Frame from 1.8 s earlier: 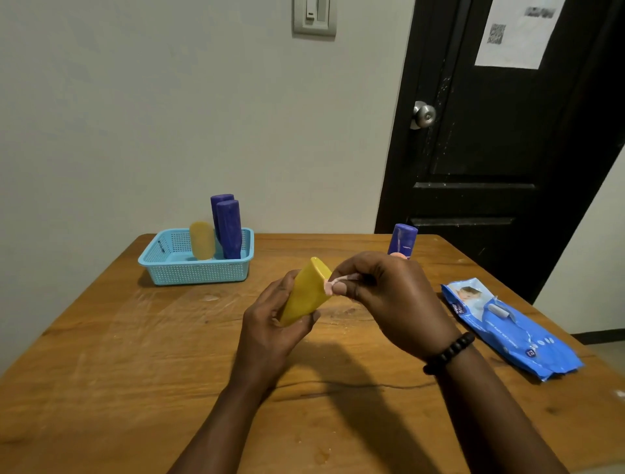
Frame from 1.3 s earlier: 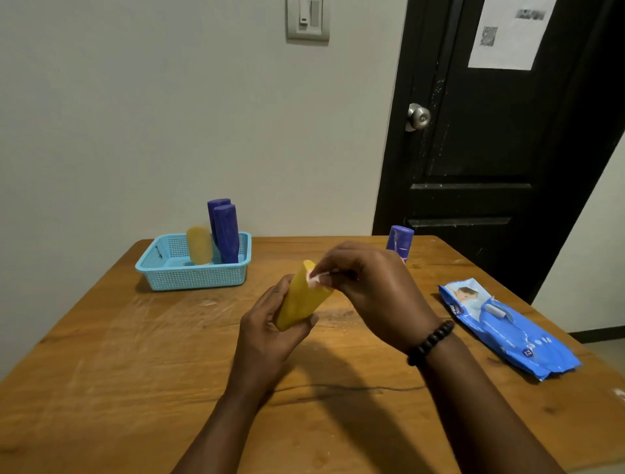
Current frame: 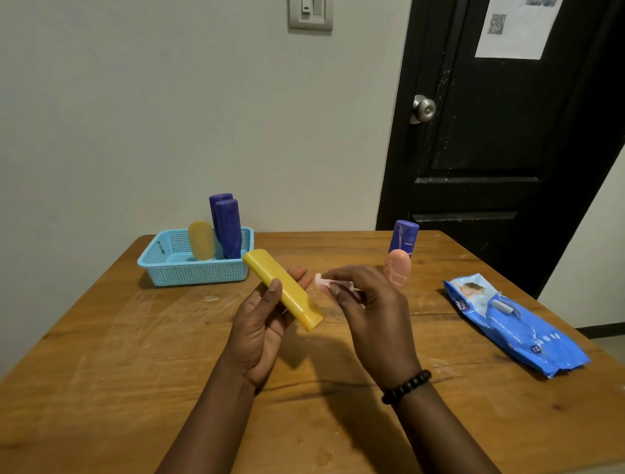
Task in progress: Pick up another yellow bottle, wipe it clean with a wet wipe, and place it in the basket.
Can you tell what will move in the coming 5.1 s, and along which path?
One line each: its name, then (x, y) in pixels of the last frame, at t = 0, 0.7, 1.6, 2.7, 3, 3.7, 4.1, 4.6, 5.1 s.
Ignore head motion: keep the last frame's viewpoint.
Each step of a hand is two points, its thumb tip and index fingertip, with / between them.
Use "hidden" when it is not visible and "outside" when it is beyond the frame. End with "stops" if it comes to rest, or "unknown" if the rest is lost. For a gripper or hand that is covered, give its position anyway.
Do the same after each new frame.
tall yellow bottle: (283, 290) (283, 289) (303, 297) (298, 292) (292, 291) (313, 301) (303, 308) (305, 302) (302, 309)
pink-stained white wet wipe: (329, 285) (321, 307) (350, 288) (335, 277) (319, 290) (340, 270) (314, 296) (340, 272) (343, 269)
left hand: (280, 282)/(291, 272) (264, 272)/(290, 275) (314, 296)/(306, 274) (311, 303)/(303, 277) (308, 303)/(299, 275) (318, 312)/(317, 283) (311, 312)/(312, 285) (315, 297)/(309, 278) (305, 289)/(306, 279)
right hand: (333, 286)/(325, 273) (305, 318)/(307, 283) (356, 278)/(352, 265) (337, 273)/(334, 261) (321, 283)/(316, 268) (344, 269)/(335, 253) (326, 319)/(309, 306) (351, 277)/(340, 263) (355, 280)/(347, 263)

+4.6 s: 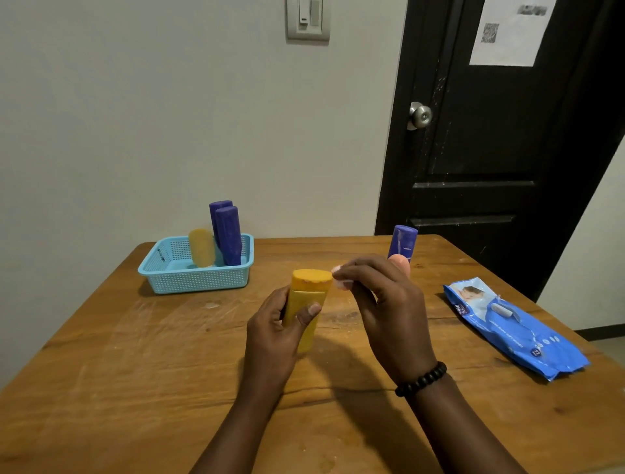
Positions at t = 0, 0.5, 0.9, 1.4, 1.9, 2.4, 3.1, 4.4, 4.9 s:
tall yellow bottle: (306, 308) (303, 315) (291, 312) (273, 302) (251, 299) (273, 288) (210, 211) (233, 244) (231, 245)
pink-stained white wet wipe: (341, 278) (343, 275) (304, 303) (326, 339) (337, 332) (322, 323) (321, 329) stops
left hand: (316, 303)/(310, 284) (305, 295)/(307, 285) (288, 288)/(301, 285) (274, 285)/(261, 267) (254, 285)/(230, 274) (252, 288)/(233, 279) (203, 223)/(187, 219) (236, 263)/(222, 245) (238, 253)/(222, 236)
right hand: (352, 283)/(340, 269) (355, 285)/(348, 269) (317, 312)/(303, 300) (330, 332)/(321, 328) (339, 329)/(332, 321) (323, 320)/(318, 313) (322, 325)/(317, 320) (320, 322)/(313, 316) (320, 323)/(313, 316)

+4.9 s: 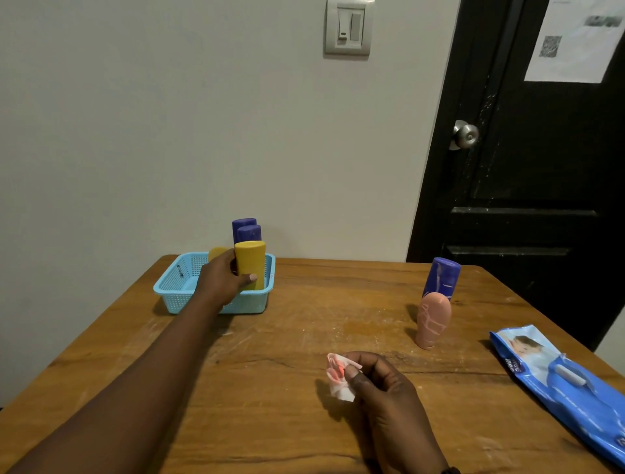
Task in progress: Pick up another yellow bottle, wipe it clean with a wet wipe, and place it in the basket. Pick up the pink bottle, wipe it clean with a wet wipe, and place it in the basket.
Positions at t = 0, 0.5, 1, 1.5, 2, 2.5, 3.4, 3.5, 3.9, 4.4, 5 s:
tall yellow bottle: (251, 268) (235, 256) (186, 251) (194, 257) stops
pink-stained white wet wipe: (340, 376) (340, 376) (314, 374) (313, 377) (315, 370) (394, 346) (472, 364) (475, 364) (429, 345) (353, 295) (343, 330)
pink bottle: (433, 320) (433, 320) (433, 320) (433, 320) (433, 320) (433, 320) (433, 319) (426, 315) (362, 330) (339, 323) (340, 323)
left hand: (258, 276)/(243, 256) (240, 258)/(227, 245) (194, 253)/(177, 238) (200, 259)/(183, 249) (166, 241)/(153, 236) (363, 331)/(360, 316) (439, 334)/(431, 319) (432, 328)/(422, 312) (362, 338)/(360, 319) (332, 331)/(341, 316) (330, 329)/(338, 318)
right hand: (343, 372)/(335, 364) (343, 372)/(335, 364) (315, 375)/(308, 368) (317, 378)/(309, 371) (316, 371)/(308, 363) (403, 351)/(395, 334) (488, 368)/(479, 355) (492, 368)/(482, 356) (431, 349)/(438, 326) (356, 303)/(351, 283) (351, 341)/(340, 323)

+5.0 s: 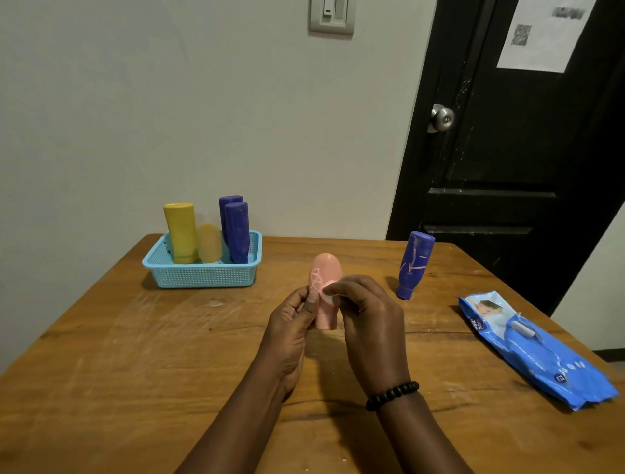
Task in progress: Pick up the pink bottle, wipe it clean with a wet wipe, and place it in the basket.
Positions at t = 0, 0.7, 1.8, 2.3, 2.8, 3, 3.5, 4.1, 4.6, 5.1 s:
pink-stained white wet wipe: (329, 292) (331, 274) (327, 267) (336, 312) (352, 278) (341, 258) (321, 295) (335, 259) (338, 259) (323, 292)
pink bottle: (325, 289) (321, 287) (323, 288) (325, 289) (313, 293) (319, 286) (314, 283) (326, 286) stops
left hand: (317, 294)/(324, 286) (311, 290)/(324, 281) (317, 295)/(317, 284) (317, 292)/(319, 279) (300, 291)/(316, 290) (313, 291)/(318, 282) (307, 288)/(318, 279) (315, 293)/(330, 283) stops
right hand: (337, 303)/(327, 286) (343, 278)/(331, 266) (337, 272)/(327, 257) (346, 314)/(327, 303) (362, 275)/(352, 263) (350, 257)/(345, 246) (327, 293)/(316, 282) (342, 270)/(333, 251) (343, 267)/(339, 246) (335, 303)/(322, 286)

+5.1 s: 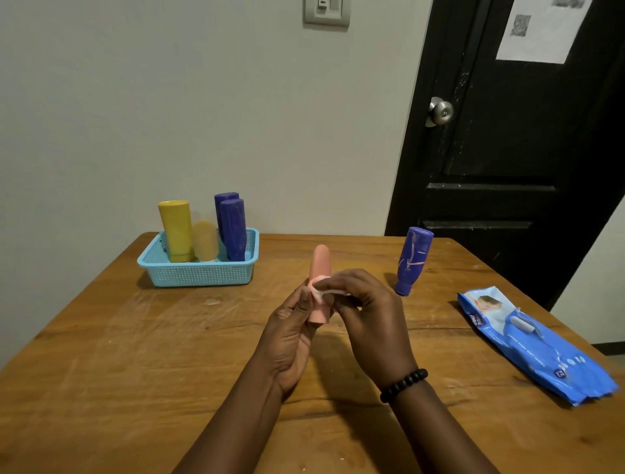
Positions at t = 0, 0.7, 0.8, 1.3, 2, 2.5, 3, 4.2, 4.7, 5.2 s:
pink-stained white wet wipe: (319, 289) (334, 253) (328, 256) (331, 282) (334, 269) (338, 275) (346, 287) (327, 259) (316, 264) (318, 323)
pink bottle: (320, 281) (315, 290) (315, 286) (321, 290) (323, 285) (321, 284) (317, 285) (308, 290) (314, 285) (306, 285)
left hand: (311, 292)/(324, 282) (309, 281)/(317, 269) (304, 282)/(317, 270) (313, 292)/(315, 279) (315, 288)/(315, 274) (314, 288)/(317, 274) (313, 288)/(314, 276) (294, 282)/(306, 276) (303, 281)/(314, 267) (294, 284)/(306, 275)
right hand: (332, 300)/(318, 283) (339, 259)/(327, 238) (336, 259)/(323, 243) (339, 283)/(327, 272) (343, 271)/(328, 257) (349, 273)/(333, 260) (355, 280)/(340, 268) (337, 256)/(331, 248) (326, 265)/(320, 254) (327, 322)/(316, 316)

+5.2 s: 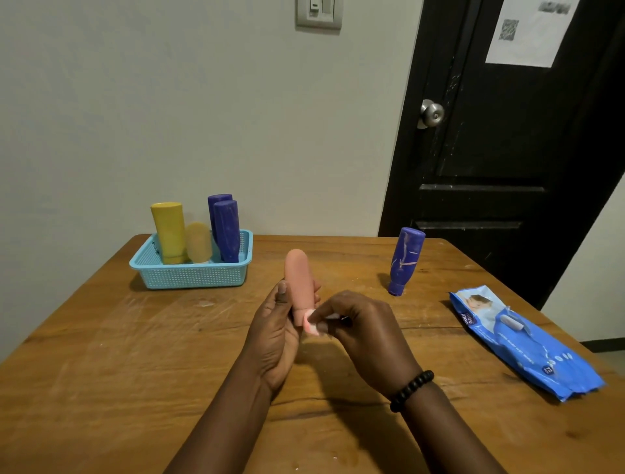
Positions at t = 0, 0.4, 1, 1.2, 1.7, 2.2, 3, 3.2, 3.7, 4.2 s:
pink-stained white wet wipe: (311, 324) (316, 257) (329, 281) (325, 254) (306, 296) (313, 270) (323, 303) (331, 319) (339, 305) (354, 283)
pink bottle: (300, 285) (311, 288) (302, 289) (309, 292) (295, 286) (310, 300) (300, 290) (292, 291) (286, 291) (323, 295)
left hand: (287, 285)/(299, 275) (301, 286)/(310, 274) (304, 292)/(302, 274) (311, 291)/(308, 274) (292, 287)/(296, 272) (333, 305)/(314, 272) (310, 291)/(289, 269) (297, 285)/(276, 272) (290, 285)/(269, 276) (330, 304)/(322, 278)
right hand: (320, 322)/(309, 316) (321, 261)/(310, 244) (340, 284)/(329, 270) (332, 257)/(318, 238) (320, 310)/(303, 296) (314, 313)/(307, 281) (326, 312)/(320, 296) (334, 324)/(325, 311) (342, 312)/(337, 294) (355, 283)/(357, 269)

